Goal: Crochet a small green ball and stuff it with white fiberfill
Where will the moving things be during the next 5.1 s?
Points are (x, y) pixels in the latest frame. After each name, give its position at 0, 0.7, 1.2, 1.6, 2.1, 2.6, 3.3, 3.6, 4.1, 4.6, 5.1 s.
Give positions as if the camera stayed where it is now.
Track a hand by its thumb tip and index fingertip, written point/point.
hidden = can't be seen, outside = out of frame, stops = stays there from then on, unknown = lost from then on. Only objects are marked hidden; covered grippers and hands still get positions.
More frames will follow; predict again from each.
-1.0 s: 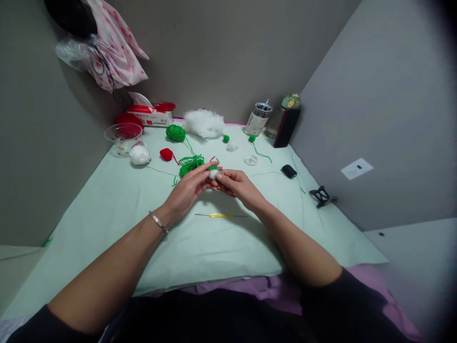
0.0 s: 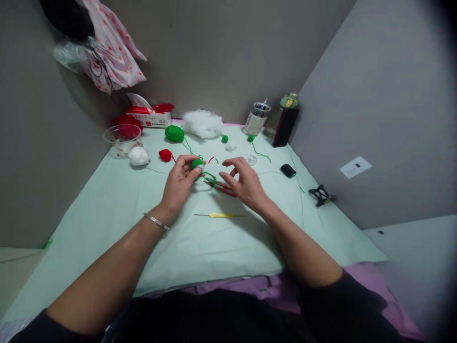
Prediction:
small green crocheted ball with white stuffing: (198, 166) (201, 170) (206, 173) (207, 176) (206, 176) (200, 170) (203, 171) (206, 170) (205, 177) (201, 171) (201, 169)
yellow-handled crochet hook: (221, 216) (227, 198) (232, 194) (236, 193) (232, 206) (227, 223) (229, 193) (234, 190) (232, 193) (231, 195) (233, 216)
left hand: (204, 167)/(199, 160) (207, 169)/(207, 166) (211, 174)/(214, 166) (211, 176)/(214, 171) (208, 176)/(216, 177) (201, 167)/(208, 166) (206, 169)/(210, 164) (212, 171)/(212, 165) (211, 176)/(211, 174) (206, 172)/(200, 167) (205, 170)/(205, 162)
right hand: (221, 173)/(221, 172) (214, 185)/(216, 199) (216, 183)/(209, 188) (217, 178)/(214, 185) (210, 191)/(210, 196) (206, 214)/(197, 227) (214, 179)/(209, 187) (216, 176)/(213, 183) (212, 183)/(212, 191) (210, 180)/(207, 187) (210, 212)/(209, 225)

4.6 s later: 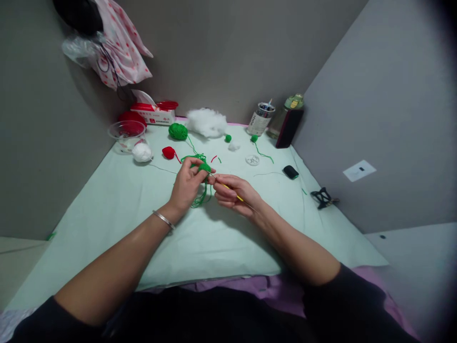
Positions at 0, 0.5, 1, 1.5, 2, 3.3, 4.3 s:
small green crocheted ball with white stuffing: (204, 170) (205, 167) (207, 172) (209, 172) (208, 174) (190, 161) (211, 174)
yellow-handled crochet hook: (234, 194) (235, 215) (235, 193) (235, 194) (237, 194) (219, 240) (225, 216)
left hand: (210, 170)/(204, 165) (209, 168)/(209, 160) (215, 173)/(219, 163) (215, 172)/(216, 163) (214, 174)/(214, 169) (198, 161)/(193, 154) (220, 177)/(219, 168)
right hand: (214, 178)/(211, 185) (214, 209)/(212, 223) (217, 178)/(217, 189) (218, 178)/(218, 188) (217, 180)/(217, 190) (198, 240)/(197, 256) (229, 164)/(232, 169)

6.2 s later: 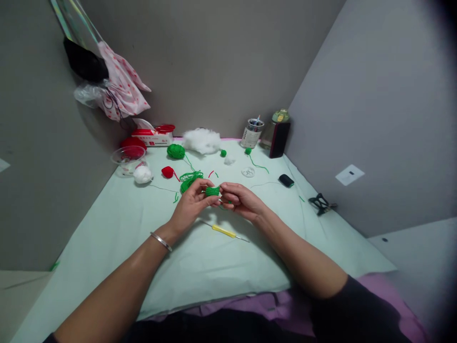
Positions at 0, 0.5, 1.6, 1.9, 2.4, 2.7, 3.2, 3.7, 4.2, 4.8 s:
small green crocheted ball with white stuffing: (212, 192) (197, 184) (159, 171) (185, 179) (207, 189) (208, 192) (205, 192) (159, 170) (199, 185) (202, 186)
yellow-handled crochet hook: (224, 232) (224, 232) (224, 232) (224, 232) (224, 232) (224, 232) (224, 232) (224, 232) (221, 236) (227, 198)
loose bundle of green yarn: (189, 181) (194, 178) (198, 189) (204, 192) stops
left hand: (218, 194)/(213, 188) (204, 190)/(203, 182) (167, 171)/(159, 165) (192, 177)/(192, 173) (212, 191)/(212, 185) (214, 192)/(213, 186) (210, 196)/(210, 189) (165, 167)/(160, 169) (205, 184)/(204, 176) (207, 187)/(204, 179)
right hand: (219, 184)/(222, 193) (234, 179)/(227, 185) (262, 153)/(264, 163) (248, 163)/(252, 160) (212, 195)/(210, 189) (212, 200)/(217, 207) (208, 204)/(212, 211) (230, 190)/(228, 195) (224, 237)/(224, 238) (218, 193)/(211, 196)

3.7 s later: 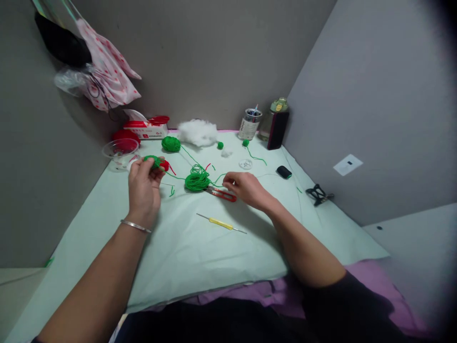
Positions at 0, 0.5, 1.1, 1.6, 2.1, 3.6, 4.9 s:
small green crocheted ball with white stuffing: (152, 163) (195, 177) (197, 178) (197, 178) (198, 179) (201, 181) (207, 190)
yellow-handled crochet hook: (221, 224) (217, 228) (223, 190) (223, 196) (223, 195) (244, 168) (231, 169)
left hand: (159, 159)/(153, 162) (200, 176)/(199, 168) (203, 179)/(200, 171) (202, 180)/(201, 170) (202, 179)/(205, 172) (204, 178)/(204, 176) (210, 180)/(215, 187)
right hand: (227, 183)/(225, 187) (221, 229)/(221, 230) (214, 185)/(207, 189) (212, 188)/(206, 192) (210, 184)/(203, 191) (246, 151)/(246, 157) (249, 153)/(234, 162)

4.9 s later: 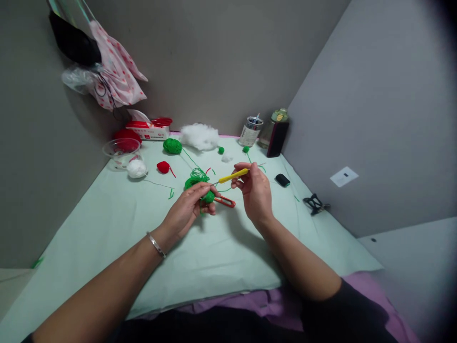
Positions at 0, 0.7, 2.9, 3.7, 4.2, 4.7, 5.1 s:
small green crocheted ball with white stuffing: (208, 195) (208, 196) (222, 177) (231, 172) (223, 215) (202, 220) (208, 224)
yellow-handled crochet hook: (233, 175) (234, 189) (235, 168) (248, 162) (248, 217) (233, 227) (243, 219)
right hand: (252, 160)/(236, 168) (220, 186)/(209, 184) (225, 167)/(218, 170) (236, 158)/(227, 161) (231, 208)/(223, 202) (212, 213)/(204, 207) (227, 215)/(220, 213)

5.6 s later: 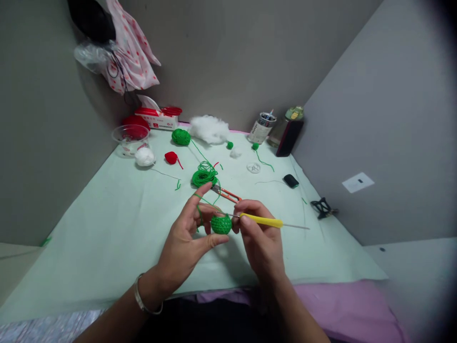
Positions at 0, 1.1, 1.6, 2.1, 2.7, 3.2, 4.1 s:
small green crocheted ball with white stuffing: (221, 224) (219, 228) (219, 227) (227, 235) (221, 236) (216, 240) (227, 236)
yellow-handled crochet hook: (261, 220) (274, 215) (271, 271) (253, 281) (276, 236) (274, 225) (268, 252)
left hand: (230, 232)/(210, 184) (219, 232)/(219, 204) (225, 232)/(214, 209) (230, 229)/(227, 203) (225, 232)/(218, 196) (219, 238)/(223, 198) (224, 220)/(226, 202)
right hand: (241, 213)/(236, 211) (253, 218)/(240, 222) (236, 242)/(223, 234) (229, 246)/(222, 247) (251, 232)/(242, 230) (253, 227)/(244, 231) (237, 232)/(229, 227)

